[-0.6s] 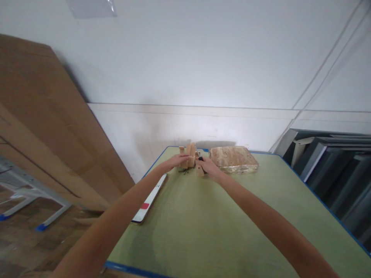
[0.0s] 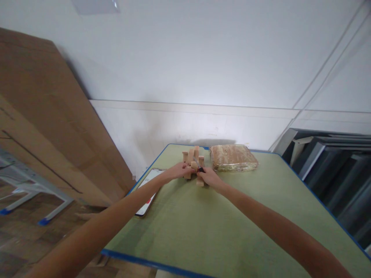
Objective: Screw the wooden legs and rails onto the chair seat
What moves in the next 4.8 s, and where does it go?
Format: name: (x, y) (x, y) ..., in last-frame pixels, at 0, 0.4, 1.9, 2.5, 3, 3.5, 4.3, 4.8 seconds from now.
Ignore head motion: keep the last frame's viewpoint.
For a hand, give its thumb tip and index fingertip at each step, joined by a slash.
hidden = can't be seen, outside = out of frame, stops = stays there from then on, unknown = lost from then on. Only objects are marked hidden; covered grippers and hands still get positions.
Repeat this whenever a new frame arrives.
plastic-wrapped wooden seat board: (233, 157) (233, 157) (247, 172) (248, 175) (246, 174) stops
black-handled screwdriver: (201, 169) (205, 181) (283, 176) (289, 180) (222, 194) (212, 163) (255, 208) (256, 207)
curved wooden leg with two holes: (201, 173) (201, 185) stops
pile of curved wooden legs: (191, 162) (190, 170) (188, 174) stops
left hand: (196, 170)/(194, 174) (195, 182)/(195, 178) (235, 176)/(225, 162) (238, 187)/(220, 168) (232, 185)/(217, 171) unknown
right hand: (194, 172)/(194, 169) (199, 184)/(196, 186) (272, 178)/(272, 171) (281, 181)/(278, 176) (216, 200)/(213, 199) (212, 171)/(209, 170) (260, 213)/(251, 203) (225, 171)/(221, 168)

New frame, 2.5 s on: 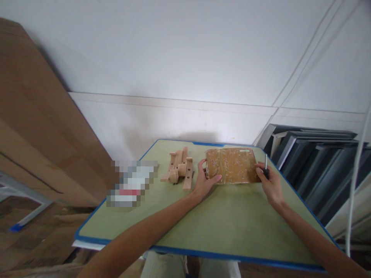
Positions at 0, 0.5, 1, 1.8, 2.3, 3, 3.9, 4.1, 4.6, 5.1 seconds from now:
black-handled screwdriver: (266, 169) (208, 183) (199, 156) (238, 195) stops
curved wooden leg with two holes: (188, 174) (188, 174) (188, 174) (188, 174) (188, 174) (188, 172) (222, 157) (228, 154) (231, 150) (230, 153)
right hand: (258, 169)/(256, 165) (201, 187)/(198, 187) (198, 162)/(195, 162) (240, 198)/(233, 190) (209, 162)/(206, 159) (186, 159)/(186, 158) (234, 159)/(235, 167) (236, 165)/(236, 168) (237, 172)/(241, 169) (232, 176)/(236, 172)

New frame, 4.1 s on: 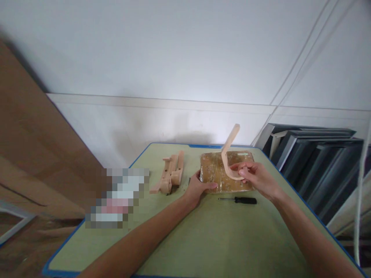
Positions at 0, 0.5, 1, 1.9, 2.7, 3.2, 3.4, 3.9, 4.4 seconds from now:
curved wooden leg with two holes: (226, 159) (230, 155) (229, 158) (220, 169) (215, 171) (213, 173) stops
left hand: (218, 186)/(210, 171) (220, 191)/(206, 169) (215, 183)/(210, 168) (215, 184)/(209, 168) (216, 184)/(210, 167) (217, 182)/(209, 168) (218, 182)/(210, 169) (219, 181)/(210, 167) (219, 178)/(211, 166)
right hand: (237, 172)/(236, 175) (237, 180)/(242, 177) (232, 185)/(236, 179) (223, 198)/(219, 192) (220, 202)/(216, 195) (217, 205)/(215, 199) stops

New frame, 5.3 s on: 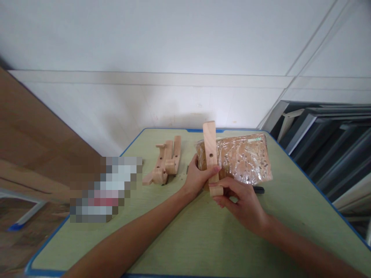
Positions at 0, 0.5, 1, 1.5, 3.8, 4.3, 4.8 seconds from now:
curved wooden leg with two holes: (212, 161) (212, 162) (212, 161) (213, 160) hidden (212, 152) (210, 145)
left hand: (220, 167)/(209, 154) (216, 166)/(209, 155) (211, 161)/(209, 157) (205, 156)/(210, 157) unknown

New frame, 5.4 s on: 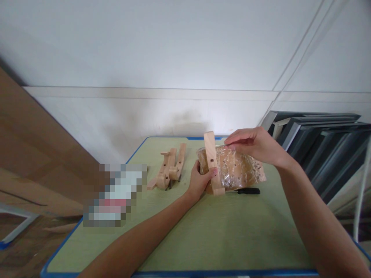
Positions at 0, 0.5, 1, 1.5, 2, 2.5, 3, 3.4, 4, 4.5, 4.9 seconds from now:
curved wooden leg with two holes: (213, 165) (211, 166) (211, 168) (217, 166) (222, 163) (216, 162) (214, 163) stops
left hand: (217, 169)/(210, 160) (215, 169)/(206, 159) (215, 170)/(206, 161) (218, 173)/(207, 159) (218, 173)/(207, 157) (217, 173)/(206, 158) (217, 172)/(206, 157) (216, 171)/(205, 158) (217, 169)/(205, 157) (208, 164)/(205, 155) (205, 161)/(208, 156)
right hand: (229, 148)/(225, 147) (227, 153)/(225, 152) (227, 144)/(230, 148) (221, 151)/(227, 156) (224, 146)/(233, 152) (215, 146)/(227, 152) (214, 148)/(218, 154) (211, 147)/(212, 152) (210, 149)/(211, 155) (211, 147)/(213, 153) (211, 147)/(220, 154)

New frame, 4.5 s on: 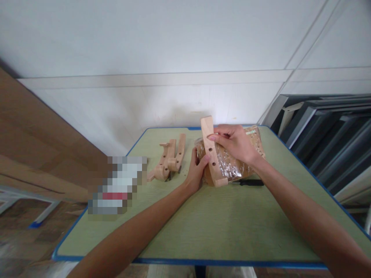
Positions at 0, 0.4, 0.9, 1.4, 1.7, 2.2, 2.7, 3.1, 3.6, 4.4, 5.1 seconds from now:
plastic-wrapped wooden seat board: (230, 154) (231, 157) (232, 157) (231, 157) (231, 158) (230, 158) (222, 157) (222, 154) stops
small dark screw: hidden hidden hidden hidden hidden hidden (214, 144) (214, 151) (211, 147) (207, 153) (206, 153)
left hand: (208, 155)/(204, 145) (204, 152)/(208, 147) (214, 159)/(205, 147) (215, 158)/(206, 147) (212, 156)/(205, 147) (212, 157)/(205, 147) (210, 156)/(200, 147) (210, 157)/(199, 146) (208, 155)/(199, 146) (212, 159)/(201, 149) (212, 159)/(201, 149)
right hand: (209, 136)/(212, 143) (210, 136)/(220, 144) (210, 136)/(218, 144) (207, 138)/(210, 144) (207, 137)/(210, 144) (215, 131)/(207, 130) (224, 138)/(222, 138) (219, 142)/(219, 143) (218, 150)/(219, 148) (211, 156)/(213, 156) (208, 156)/(213, 160)

